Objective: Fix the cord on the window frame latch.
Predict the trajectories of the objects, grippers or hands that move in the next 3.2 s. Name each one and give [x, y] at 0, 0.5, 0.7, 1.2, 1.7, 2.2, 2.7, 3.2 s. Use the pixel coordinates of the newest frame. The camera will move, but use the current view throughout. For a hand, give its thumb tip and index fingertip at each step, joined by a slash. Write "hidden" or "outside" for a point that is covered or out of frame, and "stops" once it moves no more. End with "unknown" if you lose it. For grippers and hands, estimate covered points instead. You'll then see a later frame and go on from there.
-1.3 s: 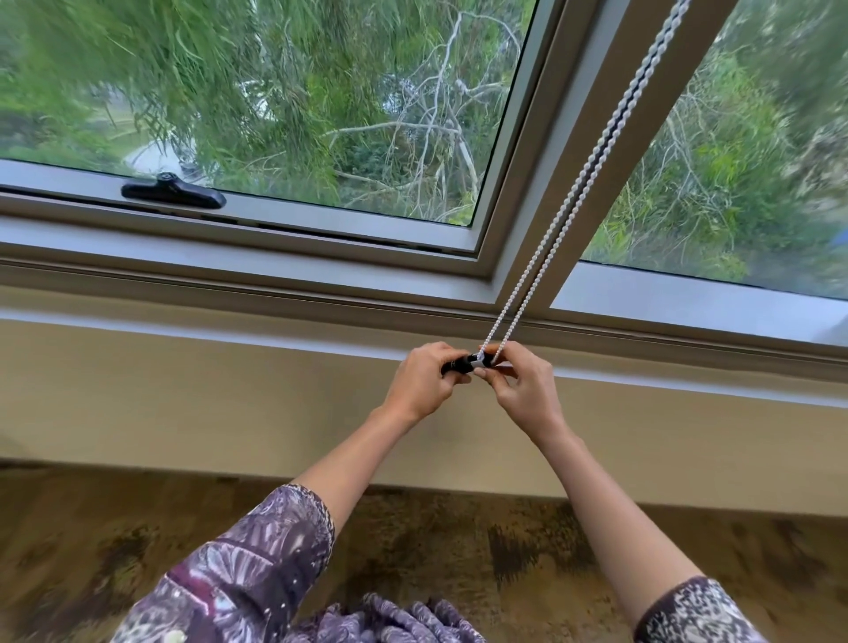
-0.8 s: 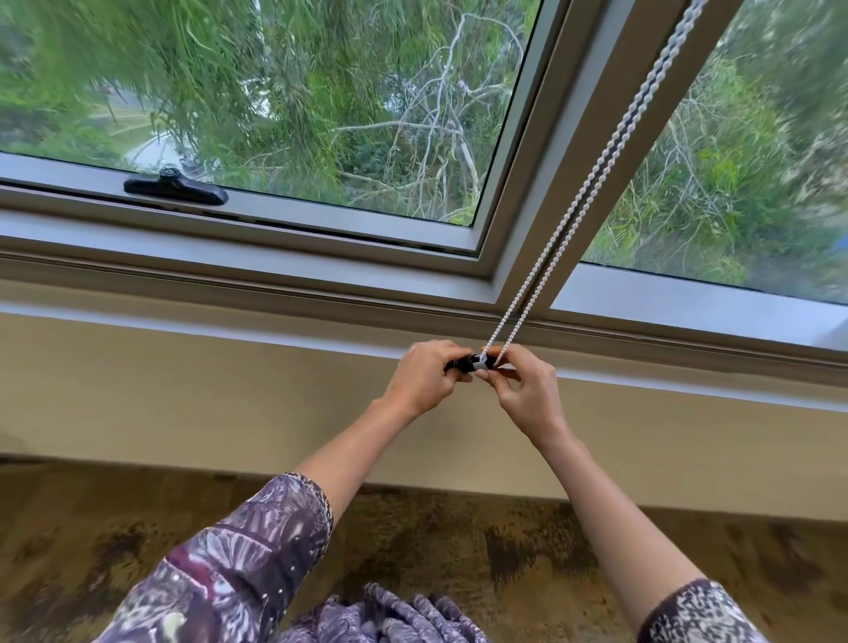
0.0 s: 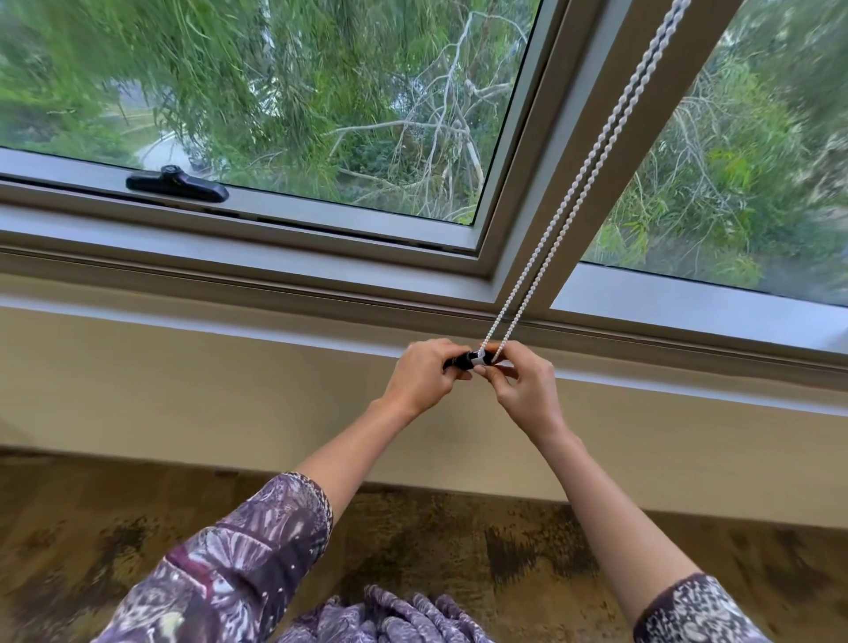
black cord weight: [469, 359] [469, 358] [468, 358] [468, 358] [471, 356] [473, 359] [472, 367] [470, 390]
white beaded blind cord: [582, 186] [575, 186] [572, 189] [564, 186] [564, 178] [581, 166] [568, 174] [597, 176]
left hand: [461, 371]/[473, 357] [461, 370]/[471, 358] [461, 372]/[473, 359] [468, 369]/[473, 356] [472, 375]/[480, 358] [472, 376]/[483, 361] [475, 388]/[478, 372] [427, 415]/[425, 396]
right hand: [481, 368]/[484, 354] [477, 365]/[478, 350] [478, 366]/[478, 356] [474, 360]/[480, 358] [471, 361]/[475, 351] [466, 362]/[474, 352] [464, 371]/[471, 359] [445, 405]/[446, 413]

